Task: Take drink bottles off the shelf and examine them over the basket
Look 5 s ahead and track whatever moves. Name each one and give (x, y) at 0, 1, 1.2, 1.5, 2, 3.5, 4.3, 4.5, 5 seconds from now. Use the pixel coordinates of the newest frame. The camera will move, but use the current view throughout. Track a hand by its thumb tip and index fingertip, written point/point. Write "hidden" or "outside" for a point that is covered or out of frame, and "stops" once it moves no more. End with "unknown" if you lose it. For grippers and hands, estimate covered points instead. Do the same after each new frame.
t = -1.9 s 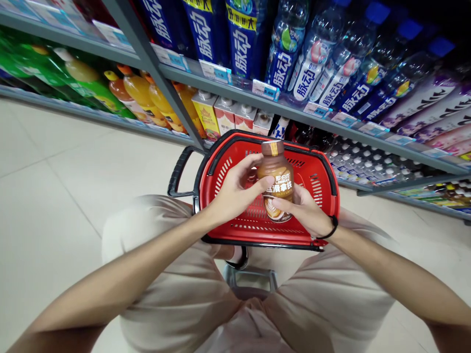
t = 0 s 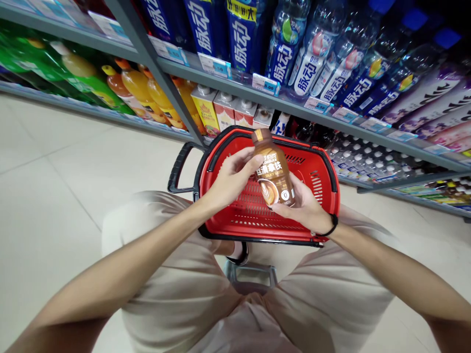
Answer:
brown latte bottle with gold label: (272, 173) (274, 174) (273, 176) (269, 172) (265, 170) (260, 178) (259, 181) (258, 181) (260, 185)
left hand: (270, 156)/(270, 155) (278, 178)/(273, 158) (280, 177)/(272, 161) (276, 166)/(270, 155) (266, 156)/(267, 154) (258, 148)/(266, 153) (256, 144)/(263, 155) (257, 144)/(261, 153) (261, 150)/(263, 152)
right hand: (270, 209)/(271, 175) (276, 193)/(278, 162) (277, 197)/(277, 160) (278, 206)/(276, 155) (271, 211)/(274, 153) (266, 216)/(271, 170) (269, 214)/(267, 175) (267, 214)/(266, 175) (265, 205)/(267, 179)

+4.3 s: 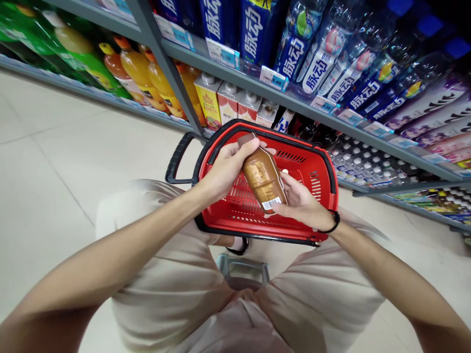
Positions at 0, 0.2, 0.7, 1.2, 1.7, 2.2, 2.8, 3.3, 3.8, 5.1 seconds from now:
brown latte bottle with gold label: (263, 176) (262, 176) (263, 180) (258, 181) (258, 185) (253, 183) (251, 186) (255, 190) (251, 189) (251, 193)
left hand: (264, 137)/(268, 150) (265, 137)/(266, 148) (269, 145)/(268, 147) (261, 139)/(262, 148) (267, 149)/(263, 158) (261, 139)/(252, 153) (250, 148)/(254, 142) (251, 157)/(258, 148) (241, 150)/(244, 141) (261, 157)/(264, 148)
right hand: (271, 210)/(270, 171) (269, 210)/(269, 171) (267, 201)/(269, 175) (266, 216)/(263, 176) (262, 205)/(261, 184) (264, 220)/(259, 176) (267, 214)/(263, 183) (260, 210)/(260, 193) (267, 224)/(259, 193) (260, 210)/(263, 203)

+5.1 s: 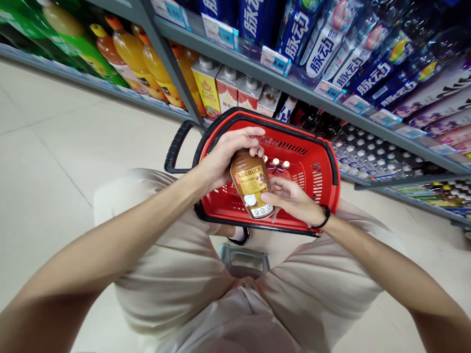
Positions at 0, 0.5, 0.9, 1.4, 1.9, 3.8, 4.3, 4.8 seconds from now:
brown latte bottle with gold label: (251, 181) (246, 181) (248, 186) (253, 183) (253, 186) (237, 172) (238, 169) (237, 167)
left hand: (261, 143)/(265, 134) (251, 143)/(258, 131) (255, 150)/(264, 140) (260, 147)/(268, 137) (262, 154)/(269, 145) (242, 172)/(236, 163) (241, 171)/(240, 163) (236, 162)/(235, 157)
right hand: (260, 198)/(263, 193) (262, 210)/(260, 191) (260, 206)/(260, 198) (260, 221)/(262, 202) (261, 206)/(261, 195) unknown

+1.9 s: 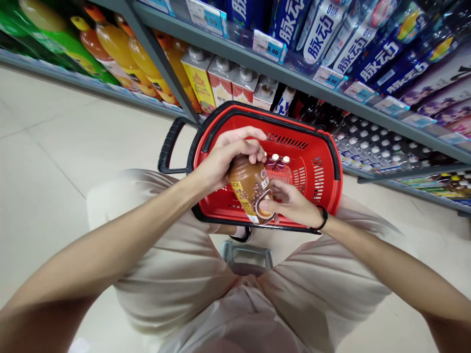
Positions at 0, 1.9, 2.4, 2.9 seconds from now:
brown latte bottle with gold label: (249, 184) (236, 169) (237, 165) (236, 164)
left hand: (257, 151)/(264, 140) (241, 169)/(235, 160) (240, 168)/(239, 160) (234, 159)/(232, 154)

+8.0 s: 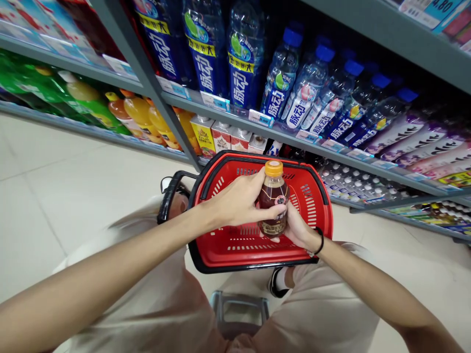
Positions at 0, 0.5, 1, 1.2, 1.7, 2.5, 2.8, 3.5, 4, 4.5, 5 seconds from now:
dark red drink bottle with orange cap: (273, 200) (272, 201) (273, 201) (272, 201) (271, 199) (272, 203) (272, 202) (272, 202) (266, 191) (263, 174) (263, 175)
left hand: (282, 208)/(273, 187) (283, 206)/(268, 188) (282, 204)/(264, 189) (282, 204)/(262, 191) (277, 203)/(263, 189) (277, 209)/(266, 186) (279, 209)/(266, 186) (279, 207)/(265, 185) (267, 164)/(261, 174) (251, 146)/(255, 160) (254, 147)/(253, 163)
right hand: (275, 195)/(257, 203) (273, 198)/(253, 207) (274, 195)/(253, 211) (274, 196)/(254, 208) (275, 196)/(257, 204) (272, 198)/(251, 218) (273, 198)/(253, 217) (273, 197)/(254, 217) (277, 194)/(262, 207) (273, 204)/(279, 182) (269, 209)/(286, 180)

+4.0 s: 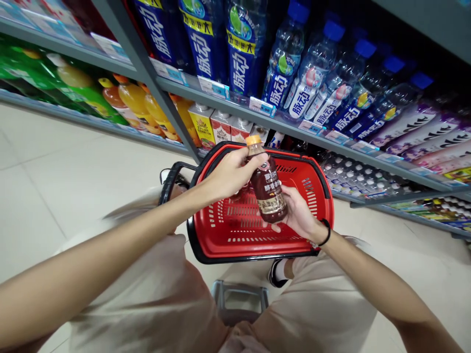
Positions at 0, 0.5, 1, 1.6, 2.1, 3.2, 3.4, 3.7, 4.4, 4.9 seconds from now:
dark red drink bottle with orange cap: (266, 182) (264, 165) (264, 166) (265, 169) (265, 168) (274, 164) (274, 163) (274, 163) (281, 165) (263, 169)
left hand: (268, 154)/(262, 165) (252, 134)/(255, 150) (255, 136)/(253, 153) (258, 141)/(254, 158) (258, 143)/(254, 155) (260, 139)/(257, 148) (260, 138)/(258, 147) (260, 140)/(254, 149) (267, 147)/(255, 150) (250, 131)/(255, 151)
right hand: (278, 186)/(262, 199) (274, 195)/(280, 174) (269, 201)/(288, 172) (270, 200)/(287, 176) (267, 204)/(285, 176) (297, 184)/(281, 193) (297, 184)/(281, 192) (300, 182)/(281, 193) (306, 177)/(278, 194) (280, 191)/(269, 192)

